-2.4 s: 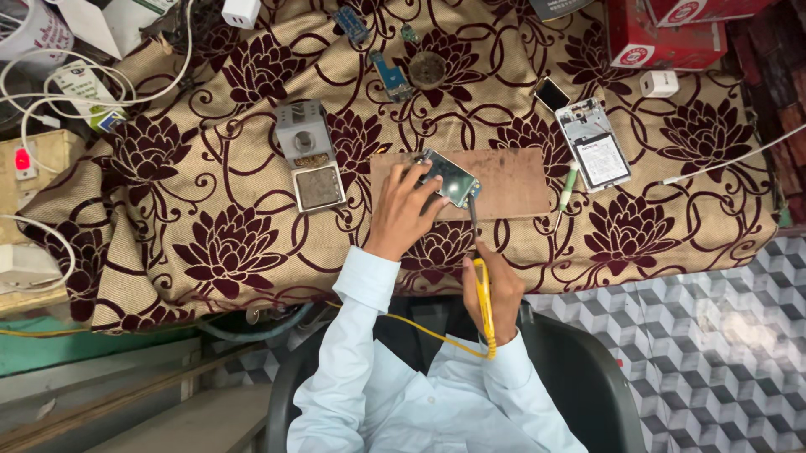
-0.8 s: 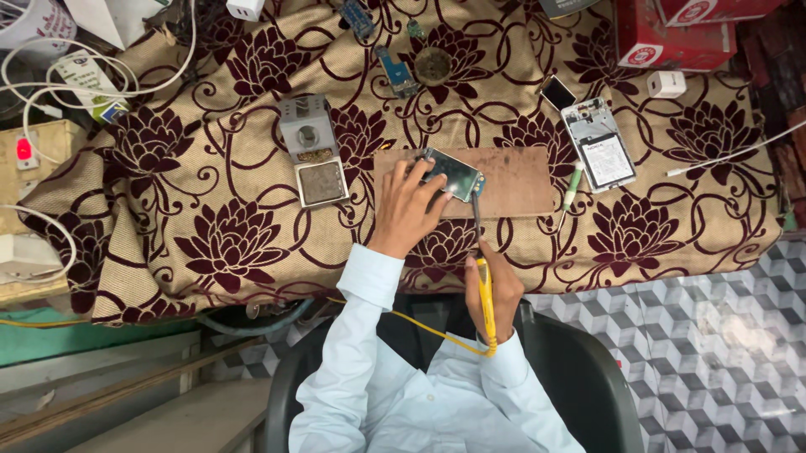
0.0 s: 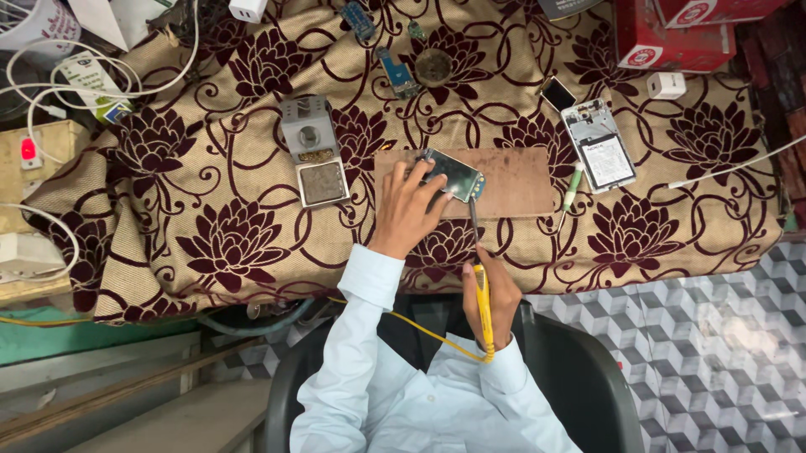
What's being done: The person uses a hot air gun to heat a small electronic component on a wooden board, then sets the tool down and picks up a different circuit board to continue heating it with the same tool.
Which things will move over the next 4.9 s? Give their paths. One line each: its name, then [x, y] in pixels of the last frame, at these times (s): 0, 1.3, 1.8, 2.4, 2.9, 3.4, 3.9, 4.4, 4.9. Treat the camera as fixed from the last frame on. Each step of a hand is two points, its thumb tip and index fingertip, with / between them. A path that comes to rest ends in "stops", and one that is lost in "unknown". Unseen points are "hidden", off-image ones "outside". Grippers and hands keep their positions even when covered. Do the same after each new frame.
yellow-handled soldering iron: [479, 269] [476, 271] [489, 263] [483, 252] [480, 263] [482, 255] stops
right hand: [470, 265]/[480, 245] [468, 265]/[478, 246] [481, 259]/[490, 240] [473, 243]/[484, 226] [471, 256]/[481, 238] [472, 246]/[484, 230] [469, 242]/[481, 224] [468, 247]/[479, 229] [465, 248]/[478, 227]

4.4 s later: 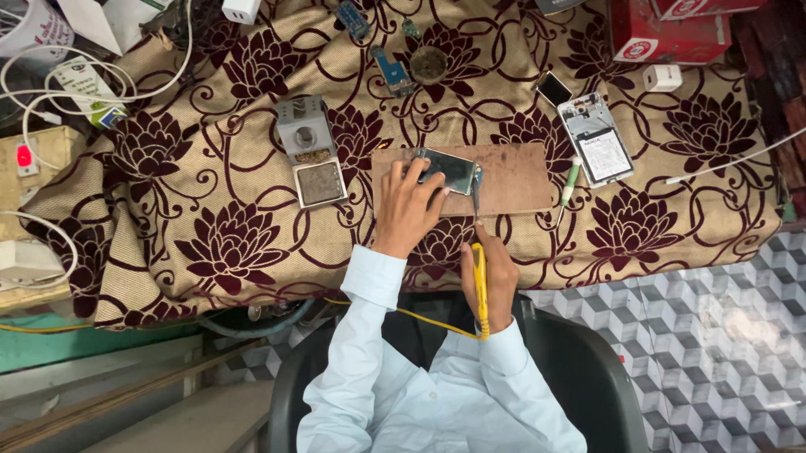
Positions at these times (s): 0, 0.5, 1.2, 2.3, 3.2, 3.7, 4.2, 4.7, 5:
yellow-handled soldering iron: [477, 249] [475, 250] [504, 251] [492, 245] [420, 214] [360, 228] [357, 231] [431, 242] [474, 247]
blue phone circuit board with screen: [448, 171] [448, 171] [448, 172] [445, 170] [386, 185] [404, 188] stops
left hand: [444, 192]/[439, 178] [444, 192]/[441, 179] [444, 192]/[439, 179] [443, 190]/[437, 178] [410, 214]/[414, 191] [310, 210]/[290, 189] [310, 206]/[292, 186] [304, 203]/[288, 186] [414, 211]/[403, 179]
right hand: [467, 245]/[478, 226] [465, 246]/[476, 224] [493, 247]/[496, 225] [478, 241]/[485, 220] [409, 219]/[403, 193] [347, 232]/[346, 212] [344, 236]/[344, 214] [417, 242]/[416, 220] [462, 246]/[464, 225]

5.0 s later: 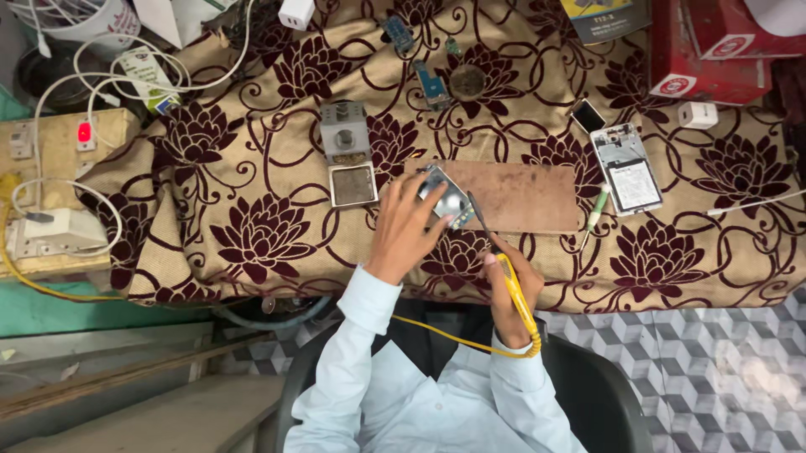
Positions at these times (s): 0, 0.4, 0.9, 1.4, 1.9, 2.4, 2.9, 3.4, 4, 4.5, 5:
yellow-handled soldering iron: [502, 259] [520, 252] [523, 240] [524, 239] [518, 241] [516, 238] [519, 242] [521, 243] [552, 244] stops
blue phone circuit board with screen: [446, 196] [459, 184] [464, 182] [464, 183] [463, 182] [462, 180] [463, 180] [463, 179] [465, 179] [462, 187] [465, 193]
left hand: [445, 218]/[438, 187] [471, 202]/[455, 173] [470, 198]/[457, 169] [470, 199]/[457, 171] [469, 197]/[457, 170] [469, 195]/[457, 169] [468, 196]/[457, 170] [469, 194]/[457, 168] [471, 196]/[458, 157] [452, 194]/[462, 188] [454, 208]/[465, 192]
right hand: [490, 257]/[493, 236] [509, 250]/[511, 230] [511, 235]/[510, 220] [511, 234]/[511, 219] [507, 236]/[509, 219] [504, 234]/[508, 217] [508, 238]/[511, 222] [509, 240]/[509, 222] [542, 240]/[544, 219] stops

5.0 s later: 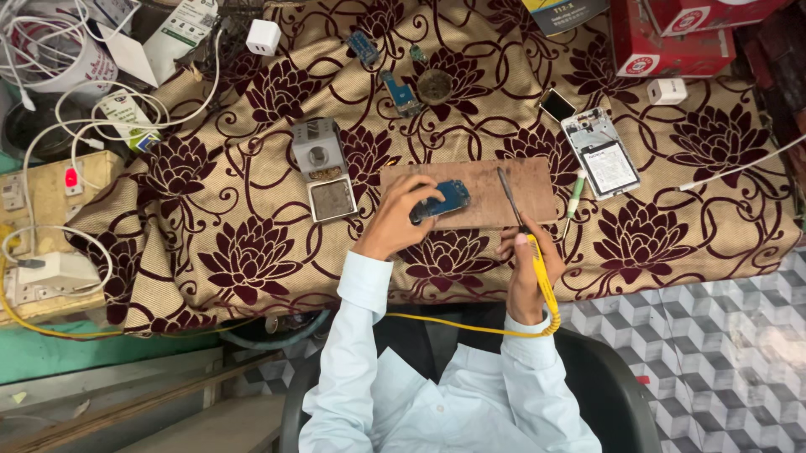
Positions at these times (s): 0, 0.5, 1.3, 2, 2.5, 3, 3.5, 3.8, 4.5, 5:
yellow-handled soldering iron: [531, 240] [527, 241] [520, 244] [510, 257] [510, 258] [511, 258] [511, 258] [520, 258] [516, 254] [424, 207]
left hand: [431, 217]/[440, 200] [440, 218]/[439, 201] outside [426, 232]/[409, 187] [419, 226]/[404, 188] [420, 225]/[406, 189] [420, 225]/[407, 189] [420, 225]/[407, 191] [418, 225]/[406, 190] [408, 225]/[401, 192]
right hand: [522, 238]/[522, 215] [519, 238]/[518, 218] [511, 240]/[510, 221] [499, 255]/[497, 235] [499, 257]/[496, 239] [499, 257]/[496, 238] [503, 257]/[498, 238] [512, 256]/[506, 236] [508, 252]/[500, 233] [413, 209]/[403, 193]

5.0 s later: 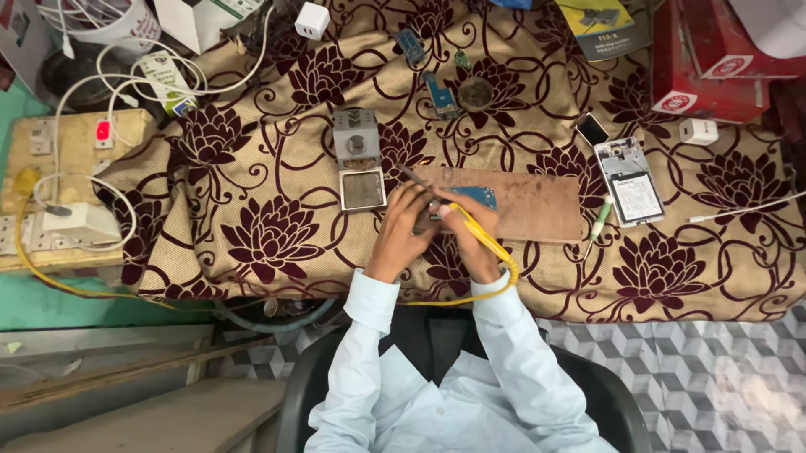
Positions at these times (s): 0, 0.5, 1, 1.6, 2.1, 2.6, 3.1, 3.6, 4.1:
yellow-handled soldering iron: [456, 209] [415, 196] [436, 205] [545, 273] [534, 268] stops
right hand: [446, 210]/[436, 192] [401, 199]/[398, 179] [426, 207]/[423, 184] [537, 270]/[535, 250] [527, 267]/[523, 247] stops

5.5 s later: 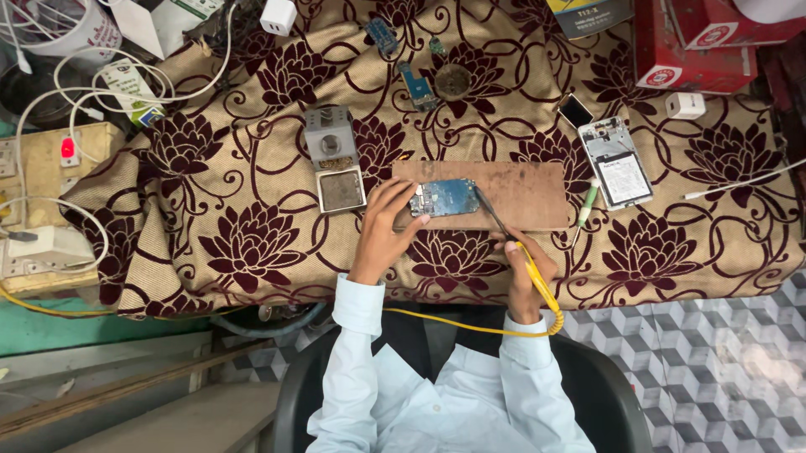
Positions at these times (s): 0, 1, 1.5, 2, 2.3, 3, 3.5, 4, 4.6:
yellow-handled soldering iron: [520, 247] [506, 244] [502, 249] [488, 255] [489, 257] [494, 256] [486, 254] [495, 257] [493, 263]
right hand: [511, 244]/[507, 227] [496, 240]/[495, 224] [493, 246]/[490, 229] [478, 255]/[474, 235] [480, 258]/[475, 238] [484, 257]/[478, 236] [477, 256]/[471, 236] [485, 258]/[477, 238] [484, 264]/[476, 243]

